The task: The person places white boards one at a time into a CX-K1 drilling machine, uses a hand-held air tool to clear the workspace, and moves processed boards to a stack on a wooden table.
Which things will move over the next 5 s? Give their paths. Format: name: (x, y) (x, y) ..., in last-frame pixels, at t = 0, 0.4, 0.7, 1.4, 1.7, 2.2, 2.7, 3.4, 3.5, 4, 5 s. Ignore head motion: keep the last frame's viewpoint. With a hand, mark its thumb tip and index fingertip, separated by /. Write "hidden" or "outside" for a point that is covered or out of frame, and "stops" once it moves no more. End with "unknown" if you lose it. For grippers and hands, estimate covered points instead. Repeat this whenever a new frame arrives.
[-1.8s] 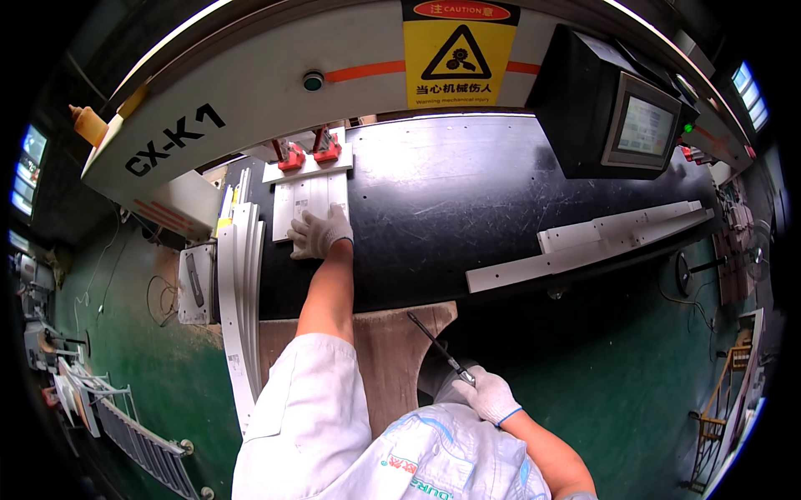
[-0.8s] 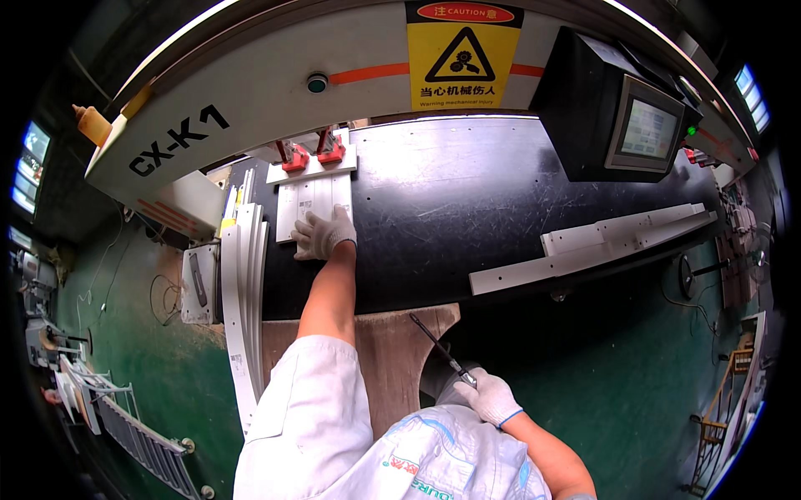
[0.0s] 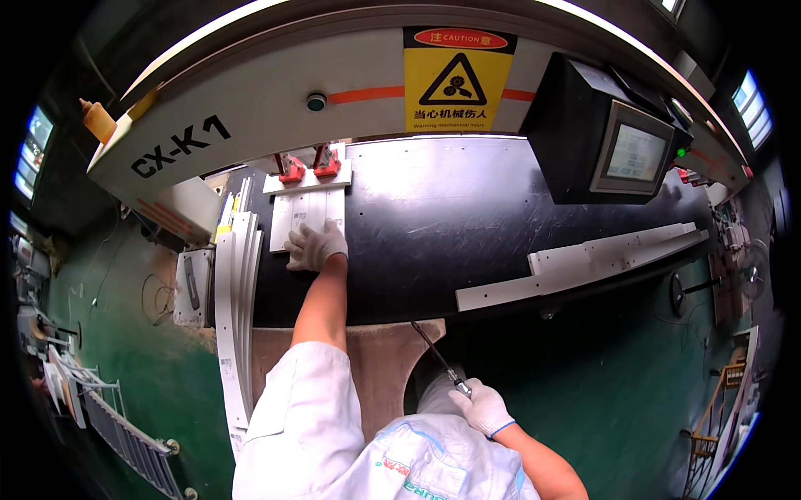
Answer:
air blow gun: (449, 371) (450, 320) (396, 223) (407, 291) (394, 275) (415, 245) (372, 254) (353, 236) (351, 241) (338, 246) (347, 235)
plain white spacer board: (308, 180) (308, 180) (308, 180) (313, 247) (294, 250) (328, 291) (322, 321) (298, 308) (292, 298) (276, 266) (279, 276)
white drilled board: (280, 221) (280, 221) (280, 221) (280, 221) (280, 221) (346, 236) (334, 240) (292, 226) (283, 225) (270, 215) (268, 218)
white drilled board: (299, 220) (299, 220) (299, 220) (299, 220) (299, 220) (299, 220) (354, 250) (315, 231) (308, 227) (298, 215) (301, 215)
white drilled board: (317, 219) (317, 219) (317, 219) (317, 219) (317, 219) (317, 219) (372, 260) (334, 232) (325, 228) (315, 221) (320, 213)
white drilled board: (335, 217) (335, 217) (335, 217) (335, 217) (335, 217) (335, 217) (400, 265) (402, 273) stops
left hand: (332, 224)/(305, 227) (309, 230)/(287, 228) (316, 237)/(291, 239) (350, 278)/(317, 257) (309, 276)/(295, 244) (356, 318)/(329, 287) (363, 350)/(335, 313) (356, 315)/(322, 283) (347, 303)/(316, 271) (328, 263)/(298, 239) (331, 260)/(299, 236)
right hand: (453, 393)/(467, 392) (449, 334)/(458, 340) (404, 249)/(412, 249) (411, 304)/(418, 310) (400, 300)/(404, 303) (422, 268)/(428, 269) (387, 278)/(404, 261) (363, 257)/(376, 242) (362, 257)/(370, 242) (350, 280)/(363, 222) (356, 268)/(360, 230)

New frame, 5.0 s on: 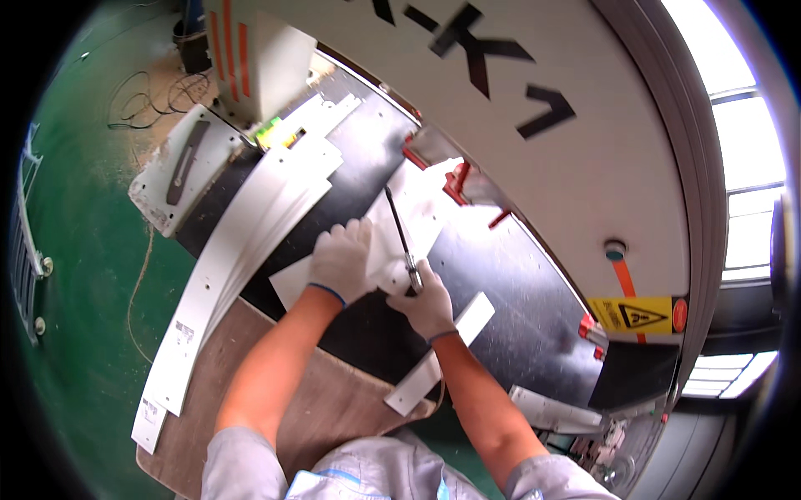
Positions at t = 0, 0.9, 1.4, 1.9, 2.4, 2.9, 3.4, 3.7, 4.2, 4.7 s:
air blow gun: (408, 257) (422, 262) (471, 353) (464, 362) (532, 342) (513, 367) (461, 451) (420, 466) (415, 472) (415, 473)
plain white spacer board: (325, 266) (337, 253) (395, 225) (421, 184) (431, 180) stops
white drilled board: (387, 206) (402, 202) (411, 214) (411, 214) (407, 220) (396, 225) stops
left hand: (376, 273)/(367, 222) (366, 252)/(368, 224) (403, 252)/(412, 231) (432, 209)/(435, 184) (395, 285)/(385, 243) (393, 284)/(381, 245) (383, 230)/(356, 211) stops
right hand: (394, 300)/(422, 263) (418, 299)/(427, 293) (462, 378)/(463, 371) (461, 391)/(467, 383) (519, 372)/(526, 368) (502, 404)/(505, 399) (451, 474)/(450, 476) (418, 491)/(420, 488) stops

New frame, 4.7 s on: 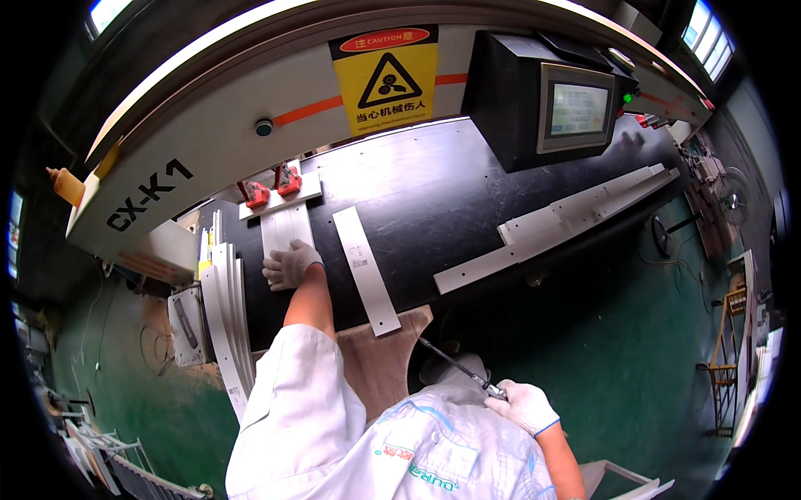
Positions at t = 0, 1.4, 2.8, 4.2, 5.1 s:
air blow gun: (477, 379) (481, 382) (482, 381) (369, 200) (459, 330)
left hand: (295, 244)/(275, 254) (294, 245)/(274, 254) (293, 250)/(274, 258) (319, 236)/(285, 245) (320, 232)/(291, 234)
right hand: (490, 401)/(505, 395) (493, 401)/(509, 395) (490, 401)/(508, 395) (381, 240)/(404, 232) (468, 356)/(488, 350)

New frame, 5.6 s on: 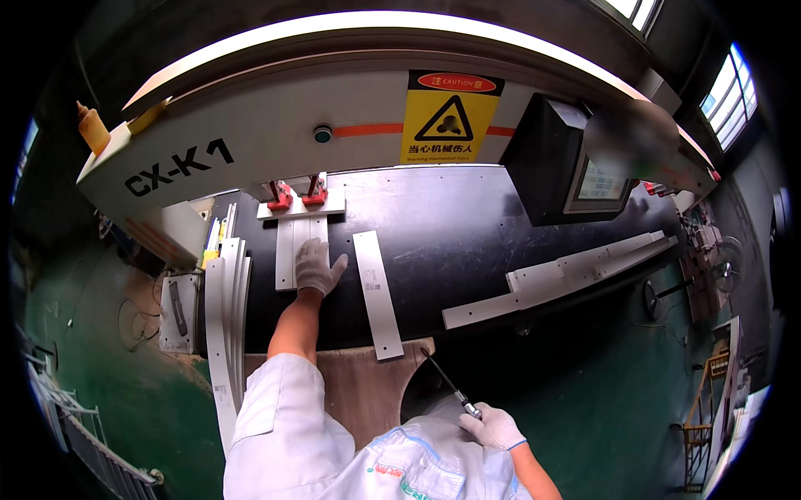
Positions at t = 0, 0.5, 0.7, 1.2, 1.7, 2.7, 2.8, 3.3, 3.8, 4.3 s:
air blow gun: (458, 395) (453, 395) (444, 399) (445, 399) (437, 410) (438, 409) (438, 409) (439, 408) (454, 385) (455, 355)
left hand: (347, 258)/(328, 244) (330, 256)/(314, 247) (323, 249)/(306, 245) (322, 249)/(303, 244) (323, 247)/(303, 242) (323, 249)/(304, 243) (323, 249)/(303, 242) (317, 247)/(294, 241) (333, 253)/(297, 232) (332, 254)/(292, 234)
right hand: (465, 417)/(476, 417) (462, 418)/(473, 419) (457, 419)/(468, 422) (459, 418)/(471, 418) (455, 428)/(470, 427) (455, 427)/(472, 426) (455, 427)/(472, 426) (456, 426)/(470, 425) (466, 408)/(477, 411) (461, 371)/(473, 373)

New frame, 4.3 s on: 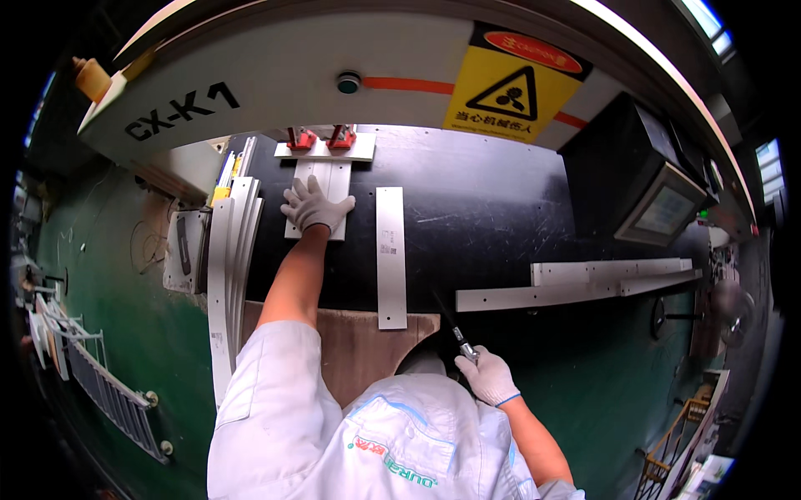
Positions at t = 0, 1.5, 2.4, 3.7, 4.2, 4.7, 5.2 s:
air blow gun: (459, 339) (390, 294) (412, 316) outside outside outside outside
plain white spacer board: (324, 149) (263, 331) (267, 324) stops
white drilled board: (299, 195) (299, 195) (316, 379) outside outside outside outside
white drilled board: (390, 257) (388, 260) (407, 304) outside outside outside outside
left hand: (352, 203)/(311, 177) (292, 342)/(269, 324) (341, 406)/(322, 401) outside outside outside outside
right hand: (461, 358)/(473, 360) (392, 312)/(418, 274) (426, 338)/(440, 327) outside outside outside outside

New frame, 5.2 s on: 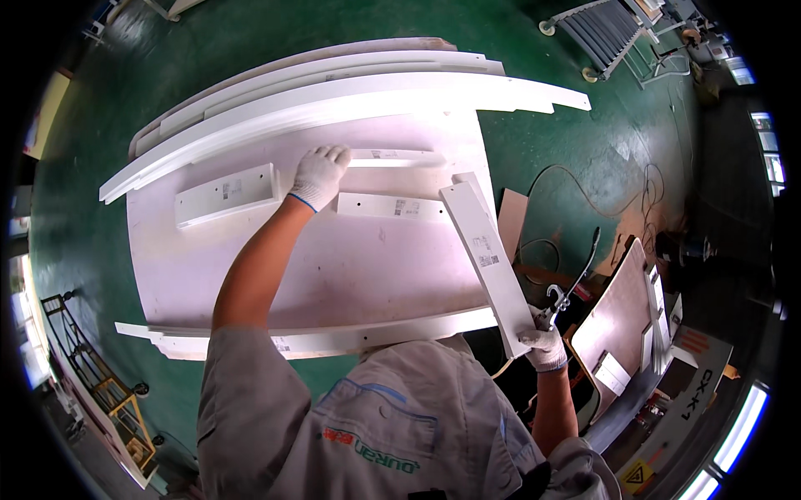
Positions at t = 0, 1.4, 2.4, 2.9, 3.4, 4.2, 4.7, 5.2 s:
air blow gun: (563, 297) (537, 240) (434, 275) (432, 283) (410, 289) (449, 312) (521, 392) (509, 432)
white drilled board: (488, 267) (367, 129) (375, 120) stops
short white drilled board: (225, 194) (225, 194) (247, 291) (254, 310) (254, 310) (254, 310) hidden hidden
short white drilled board: hidden hidden (246, 258) (256, 287) (256, 287) (256, 287) hidden hidden
short white drilled board: hidden hidden (236, 229) (234, 232) (248, 257) (246, 254) hidden hidden
left hand: (339, 176)/(348, 162) (392, 146)/(393, 125) (309, 279)/(274, 246) (255, 203)/(230, 186) (276, 236)/(245, 214) (355, 218)/(351, 188) (369, 237)/(380, 210) (526, 306)/(545, 287)
right hand: (526, 339)/(514, 310) (524, 269)/(528, 260) (445, 299)/(452, 297) (446, 307)/(451, 294) (427, 311)/(432, 294) (458, 337)/(465, 324) (505, 403)/(497, 409) (495, 436)/(484, 439)

